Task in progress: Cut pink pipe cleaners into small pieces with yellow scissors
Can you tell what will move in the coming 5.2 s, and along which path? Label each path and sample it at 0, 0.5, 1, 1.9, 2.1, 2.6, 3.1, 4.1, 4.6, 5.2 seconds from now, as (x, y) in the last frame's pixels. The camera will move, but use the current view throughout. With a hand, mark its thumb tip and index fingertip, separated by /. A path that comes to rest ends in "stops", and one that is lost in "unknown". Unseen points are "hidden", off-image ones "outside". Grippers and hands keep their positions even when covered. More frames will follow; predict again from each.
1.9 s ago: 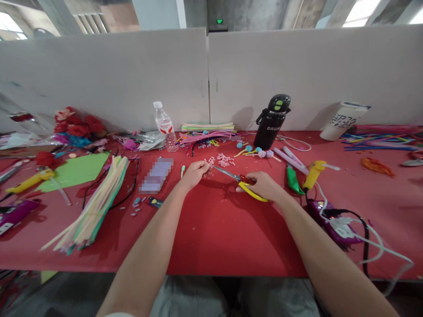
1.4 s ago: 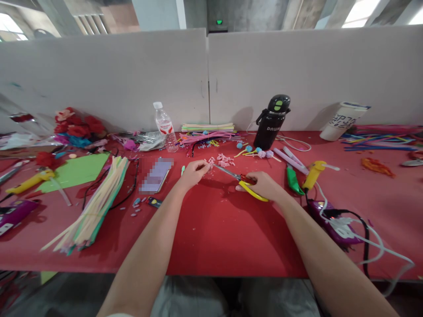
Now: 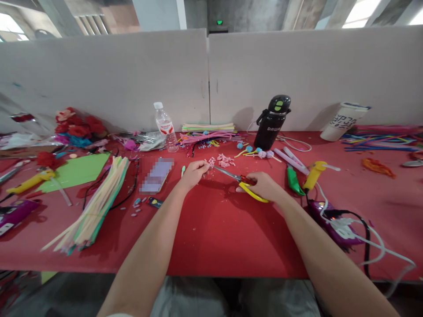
short pink pipe cleaner: hidden hidden hidden hidden hidden hidden (196, 182) (201, 170) (202, 173) (205, 160)
left hand: (211, 165)/(211, 172) (211, 166)/(211, 171) (210, 165)/(210, 170) (209, 165)/(208, 172) (208, 165)/(206, 173) (209, 165)/(207, 174) (198, 177)/(192, 182) (205, 169)/(204, 170) (206, 173)/(205, 173) (206, 163)/(204, 163)

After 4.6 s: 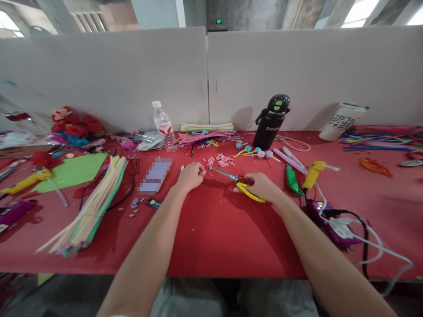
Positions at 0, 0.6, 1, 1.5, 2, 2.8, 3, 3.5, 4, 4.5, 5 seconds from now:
short pink pipe cleaner: (201, 173) (204, 160) (207, 159) stops
left hand: (204, 173)/(203, 173) (204, 163)/(203, 163) (205, 163)/(207, 161) (206, 161)/(207, 166) stops

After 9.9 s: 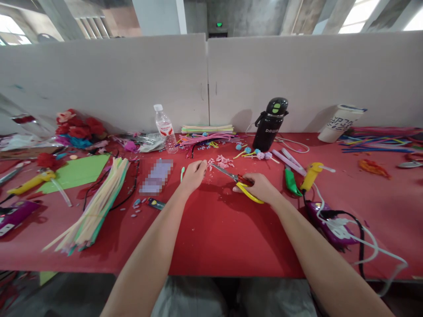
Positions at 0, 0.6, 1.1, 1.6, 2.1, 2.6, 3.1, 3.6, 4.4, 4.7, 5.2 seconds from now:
left hand: (206, 162)/(205, 172) (207, 161)/(206, 172) (207, 162)/(207, 171) (207, 163)/(207, 171) (207, 163)/(207, 170) (207, 163)/(207, 170) (208, 163)/(207, 170) (208, 163)/(207, 171) (207, 161)/(207, 171) (208, 161)/(207, 171) (197, 177)/(190, 186)

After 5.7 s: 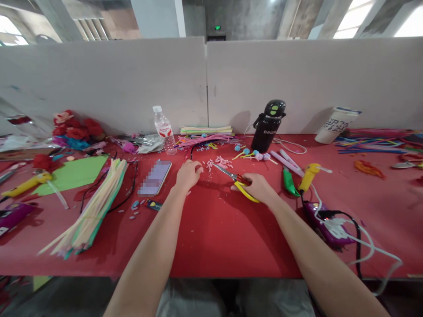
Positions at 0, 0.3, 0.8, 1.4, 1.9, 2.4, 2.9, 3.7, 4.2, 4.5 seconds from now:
short pink pipe cleaner: (199, 170) (200, 170) (201, 172) (202, 168) (207, 164) stops
left hand: (201, 169)/(202, 167) (203, 171)/(204, 169) (202, 171)/(201, 170) (204, 169)/(202, 169) (210, 165)/(209, 169) (208, 160)/(209, 164) (210, 162)/(211, 167) stops

